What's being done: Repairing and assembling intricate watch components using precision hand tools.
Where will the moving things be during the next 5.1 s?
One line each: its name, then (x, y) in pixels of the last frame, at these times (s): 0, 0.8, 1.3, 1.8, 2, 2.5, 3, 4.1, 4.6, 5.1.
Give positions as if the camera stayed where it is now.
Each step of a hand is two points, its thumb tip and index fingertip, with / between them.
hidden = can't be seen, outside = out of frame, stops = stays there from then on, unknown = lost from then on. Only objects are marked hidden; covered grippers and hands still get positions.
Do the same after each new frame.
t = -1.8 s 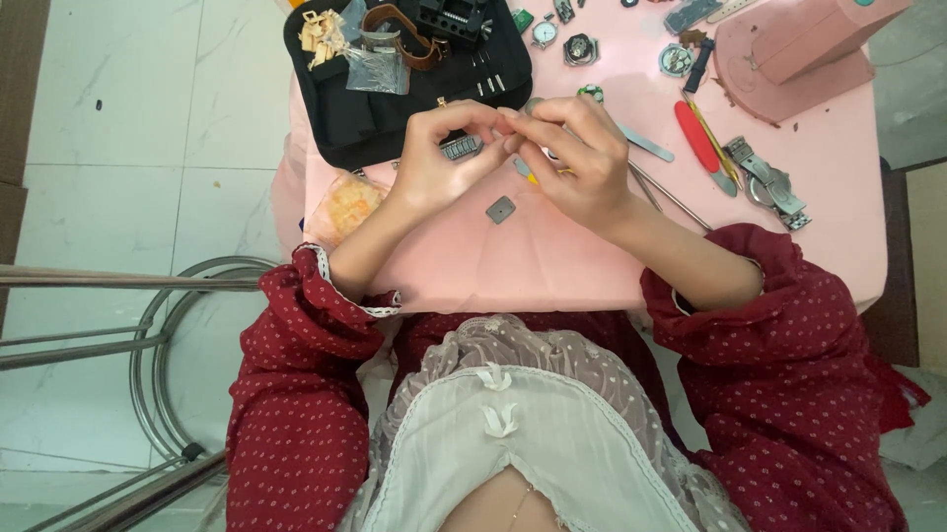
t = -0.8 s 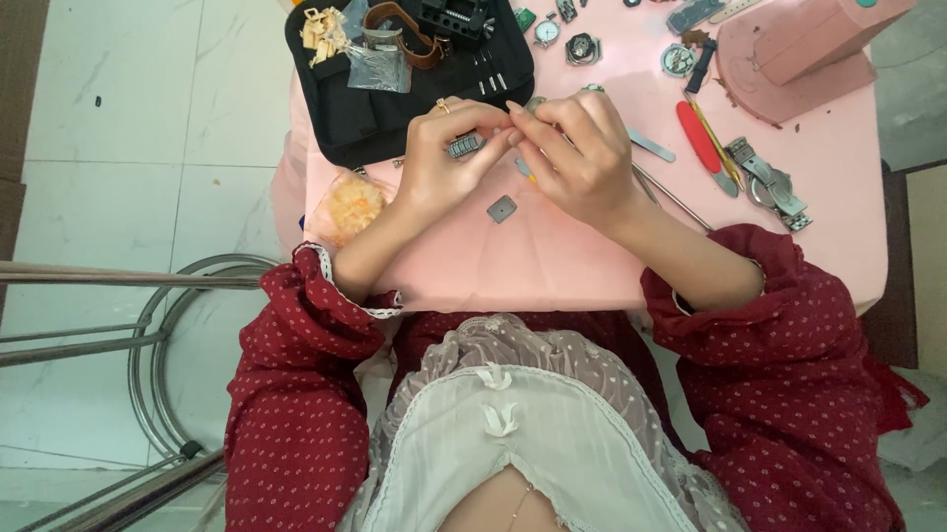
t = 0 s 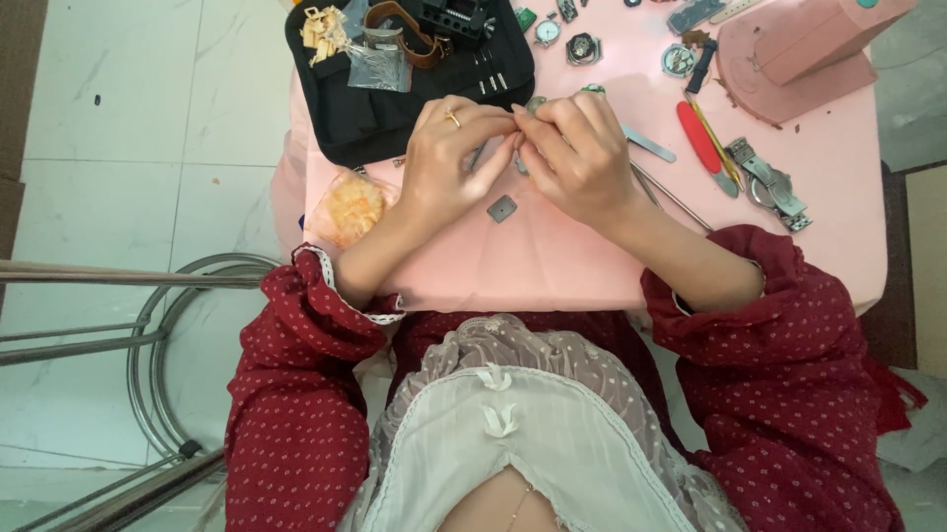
small silver metal watch clasp: hidden (525, 118) (516, 121) (504, 113) (506, 117) (511, 127) (513, 127) (516, 123) hidden hidden
left hand: (513, 133)/(515, 128) (512, 124)/(521, 125) (505, 117)/(519, 123) (496, 107)/(518, 121) (516, 126)/(521, 126) (503, 115)/(514, 121) (506, 115)/(516, 118) (513, 130)/(516, 125) (515, 131)/(524, 126) (513, 147)/(526, 137)
right hand: (525, 118)/(518, 111) (514, 119)/(524, 98) (521, 119)/(519, 99) (515, 119)/(516, 101) (518, 117)/(510, 117) (504, 132)/(514, 102) (506, 129)/(516, 111) (525, 117)/(515, 108) (523, 118)/(516, 109) (511, 141)/(515, 121)

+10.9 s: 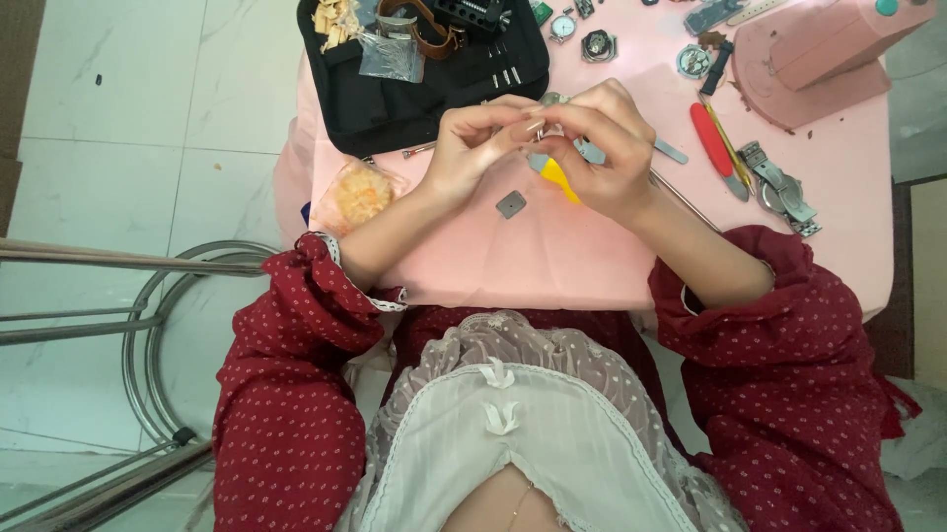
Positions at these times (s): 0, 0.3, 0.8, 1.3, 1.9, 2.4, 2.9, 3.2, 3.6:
small silver metal watch clasp: (542, 132) (543, 130) (536, 139) (537, 139) (543, 120) (539, 131) (536, 133) (531, 143) (528, 154)
left hand: (530, 128)/(542, 129) (521, 137)/(541, 129) (516, 141)/(534, 138) (516, 145)/(531, 142) (514, 132)/(537, 125) (520, 144)/(502, 117) (499, 138)/(485, 125) (503, 142)/(503, 161) (517, 174)/(514, 183)
right hand: (540, 127)/(540, 111) (532, 132)/(539, 110) (532, 143)/(532, 117) (531, 142)/(532, 123) (554, 125)/(533, 109) (548, 128)/(524, 133) (546, 129)/(520, 132) (540, 148)/(523, 134) (536, 157)/(519, 142)

